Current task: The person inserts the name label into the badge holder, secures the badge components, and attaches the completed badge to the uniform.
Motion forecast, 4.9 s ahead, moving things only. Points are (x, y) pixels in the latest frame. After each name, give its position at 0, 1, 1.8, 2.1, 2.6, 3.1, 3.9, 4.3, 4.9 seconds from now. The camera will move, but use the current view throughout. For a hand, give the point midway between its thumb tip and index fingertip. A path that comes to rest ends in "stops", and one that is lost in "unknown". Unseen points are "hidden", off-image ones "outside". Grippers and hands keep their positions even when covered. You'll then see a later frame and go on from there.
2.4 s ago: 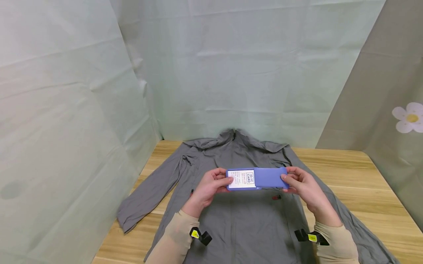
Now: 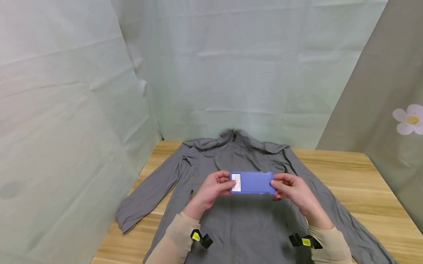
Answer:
blue badge holder: (251, 183) (251, 185) (251, 185) (251, 186) (250, 187) (250, 187) (249, 187) (247, 185) (242, 180)
right hand: (265, 182) (262, 187) (262, 188) (262, 189) (261, 191) (258, 190) (257, 188) (257, 183) (267, 175)

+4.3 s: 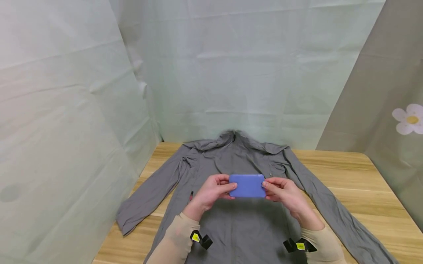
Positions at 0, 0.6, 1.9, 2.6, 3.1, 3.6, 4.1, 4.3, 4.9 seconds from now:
blue badge holder: (247, 186) (242, 181) stops
right hand: (257, 184) (267, 176) (264, 179) (265, 179) (266, 177) (268, 173) (265, 172) stops

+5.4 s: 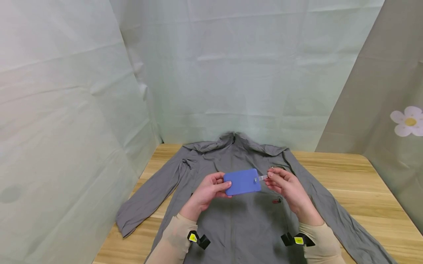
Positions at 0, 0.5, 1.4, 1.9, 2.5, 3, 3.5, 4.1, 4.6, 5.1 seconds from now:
blue badge holder: (242, 182) (242, 182) (241, 184) (240, 184) (242, 194) (236, 202) (233, 206) stops
metal badge pin with clear strap: (264, 177) (264, 178) (260, 182) (258, 182) (252, 187) (249, 190) stops
left hand: (224, 184) (225, 184) (225, 181) (225, 181) (233, 187) (235, 193) stops
right hand: (261, 174) (260, 175) (258, 179) (255, 179) (250, 182) (247, 186) (245, 187) stops

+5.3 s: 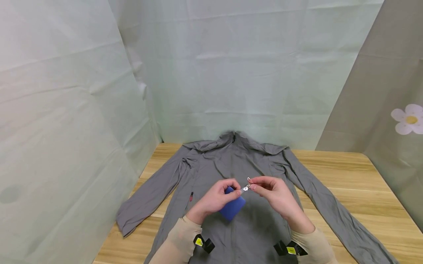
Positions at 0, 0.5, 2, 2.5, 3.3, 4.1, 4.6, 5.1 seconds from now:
blue badge holder: (231, 204) (230, 206) (235, 198) (234, 204) (240, 208) (242, 194) (240, 203) (239, 204)
metal badge pin with clear strap: (246, 188) (245, 188) (253, 189) (253, 189) (252, 186) (243, 167) (234, 177) (233, 180)
left hand: (234, 194) (233, 194) (231, 188) (237, 198) (233, 197) (231, 184) (223, 172) (223, 174)
right hand: (243, 184) (242, 186) (252, 184) (251, 185) (251, 176) (245, 182) (240, 191) (237, 193)

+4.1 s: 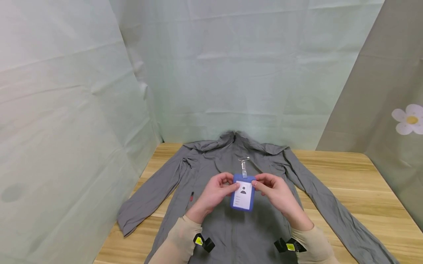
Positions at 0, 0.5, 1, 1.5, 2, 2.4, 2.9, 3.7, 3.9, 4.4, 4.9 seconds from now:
blue badge holder: (243, 194) (241, 203) (240, 204) (239, 201) (236, 207) (230, 207) (231, 206) (229, 206) (230, 205) (240, 201) (246, 196)
metal badge pin with clear strap: (243, 166) (235, 177) (233, 180) (235, 181) (236, 184) (232, 183) (230, 185) (230, 184) (233, 182) (240, 179) (245, 173)
left hand: (231, 184) (223, 171) (223, 174) (225, 175) (228, 178) (225, 177) (221, 178) (223, 177) (226, 175) (232, 172) (235, 165)
right hand: (246, 182) (240, 190) (237, 193) (237, 177) (234, 178) (232, 178) (230, 180) (230, 180) (232, 178) (240, 174) (253, 168)

